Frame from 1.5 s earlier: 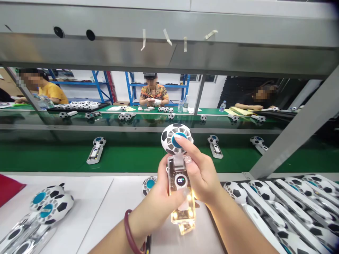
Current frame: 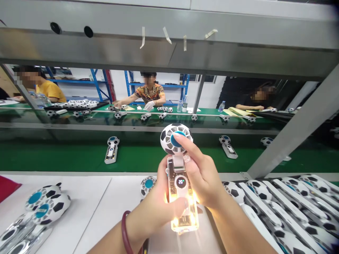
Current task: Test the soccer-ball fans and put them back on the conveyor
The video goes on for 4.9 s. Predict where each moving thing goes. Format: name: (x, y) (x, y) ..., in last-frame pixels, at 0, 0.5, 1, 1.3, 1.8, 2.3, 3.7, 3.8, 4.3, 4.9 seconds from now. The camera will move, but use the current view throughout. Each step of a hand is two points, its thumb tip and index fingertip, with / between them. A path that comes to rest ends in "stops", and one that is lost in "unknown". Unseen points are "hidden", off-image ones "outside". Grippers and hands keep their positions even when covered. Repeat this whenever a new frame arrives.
soccer-ball handheld fan: (180, 176) (181, 177) (182, 179) (181, 180) (182, 180) (174, 170) (209, 143) (212, 141) (181, 152) hidden
soccer-ball handheld fan: (112, 150) (112, 150) (112, 150) (112, 150) (112, 150) (112, 150) (155, 149) (154, 149) (159, 158) (178, 177)
left hand: (192, 196)/(176, 155) (194, 197)/(177, 154) (192, 199)/(181, 156) (190, 195)/(179, 158) (192, 203)/(180, 157) (181, 193)/(171, 151) (159, 149)/(157, 149) (160, 148)/(159, 149) (159, 154)/(161, 153) (188, 188)/(181, 159)
right hand: (186, 160)/(172, 138) (186, 160)/(173, 138) (187, 162)/(173, 139) (185, 162)/(170, 139) (186, 162)/(173, 139) (172, 155)/(177, 132) unknown

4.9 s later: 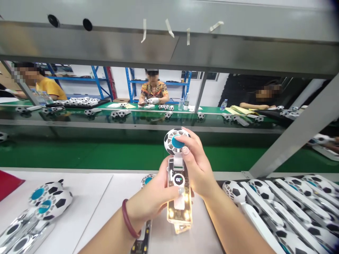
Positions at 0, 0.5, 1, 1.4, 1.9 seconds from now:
soccer-ball handheld fan: (179, 176) (181, 179) (182, 180) (185, 183) (185, 184)
left hand: (189, 187)/(182, 158) (194, 191)/(184, 159) (190, 194)/(181, 159) (192, 198)/(186, 163) (195, 202)/(187, 164)
right hand: (184, 148)/(174, 140) (183, 150)/(177, 143) (183, 148)/(186, 140) (186, 143)/(188, 133) (184, 145)/(187, 134)

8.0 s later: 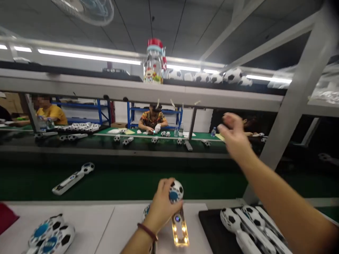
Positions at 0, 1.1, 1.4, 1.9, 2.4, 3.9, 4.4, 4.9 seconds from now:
soccer-ball handheld fan: (178, 213) (165, 206) (165, 206) (164, 206) (164, 207) hidden hidden outside
soccer-ball handheld fan: (74, 179) (74, 179) (74, 179) (74, 179) (74, 179) (127, 178) (137, 168) (141, 156)
left hand: (180, 203)/(176, 182) (164, 178)/(157, 168) (164, 179)/(157, 167) (163, 177)/(157, 167) (163, 177)/(157, 167) (126, 190)/(120, 185) (130, 175)/(133, 172) (133, 167)/(140, 163)
right hand: (219, 129)/(225, 116) (164, 220)/(160, 198) (164, 221)/(161, 198) (165, 229)/(161, 199) (164, 229)/(160, 199) unknown

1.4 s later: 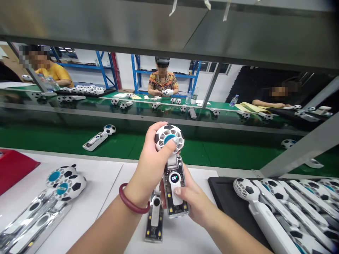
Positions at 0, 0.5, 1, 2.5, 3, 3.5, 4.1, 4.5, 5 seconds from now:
soccer-ball handheld fan: (174, 171) (172, 172) (173, 173) hidden hidden (279, 235) (281, 235) (247, 213) hidden
soccer-ball handheld fan: (100, 138) (100, 138) (100, 138) (131, 138) (139, 127) (141, 108) (140, 99) (146, 98) (253, 166)
left hand: (174, 139)/(165, 125) (174, 137)/(165, 124) (173, 137)/(165, 124) (131, 149)/(125, 144) (133, 134)/(136, 132) (132, 124)/(142, 119) (122, 111)/(146, 112) (148, 121)/(152, 114) (221, 202)/(210, 158)
right hand: (172, 187)/(168, 161) (173, 196)/(168, 162) (172, 197)/(167, 162) unknown

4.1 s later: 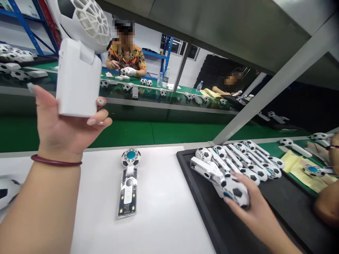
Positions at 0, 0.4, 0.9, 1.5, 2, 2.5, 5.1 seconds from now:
soccer-ball handheld fan: (220, 181) (201, 172) hidden hidden hidden hidden hidden
soccer-ball handheld fan: (81, 60) (89, 57) (201, 132) (194, 149) (193, 151) (195, 152) hidden
left hand: (47, 73)/(94, 81) (95, 91)/(105, 84) (181, 168)/(174, 134) (197, 162)/(188, 144) (197, 163)/(192, 145) (199, 166)/(195, 147) (132, 132)/(132, 118)
right hand: (225, 197)/(230, 179) (198, 182)/(201, 165) (222, 106)/(203, 105) (197, 112)/(193, 104) (193, 114)/(191, 107) (194, 113)/(192, 106) unknown

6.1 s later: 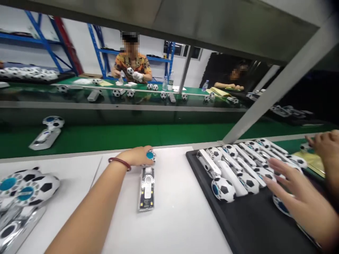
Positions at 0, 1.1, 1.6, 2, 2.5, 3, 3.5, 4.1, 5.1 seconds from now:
soccer-ball handheld fan: (148, 179) (159, 154) (160, 154) (161, 155) (156, 152) (160, 131) (167, 128) stops
soccer-ball handheld fan: (48, 133) (48, 133) (48, 133) (48, 133) (48, 133) (48, 133) (103, 128) (174, 162) (165, 166)
left hand: (154, 163)/(154, 153) (157, 130)/(145, 113) (156, 130)/(145, 112) (156, 131)/(145, 111) (152, 127)/(144, 114) (126, 134)/(121, 130) (110, 137)/(112, 132) (171, 186)/(166, 162) (170, 176)/(168, 162)
right hand: (268, 176)/(270, 159) (159, 168)/(154, 156) (161, 169)/(154, 156) (160, 167)/(155, 154) (152, 182)/(157, 147) (155, 135)/(159, 128) (147, 160)/(150, 142) (170, 141)/(172, 137) (155, 158)/(158, 153)

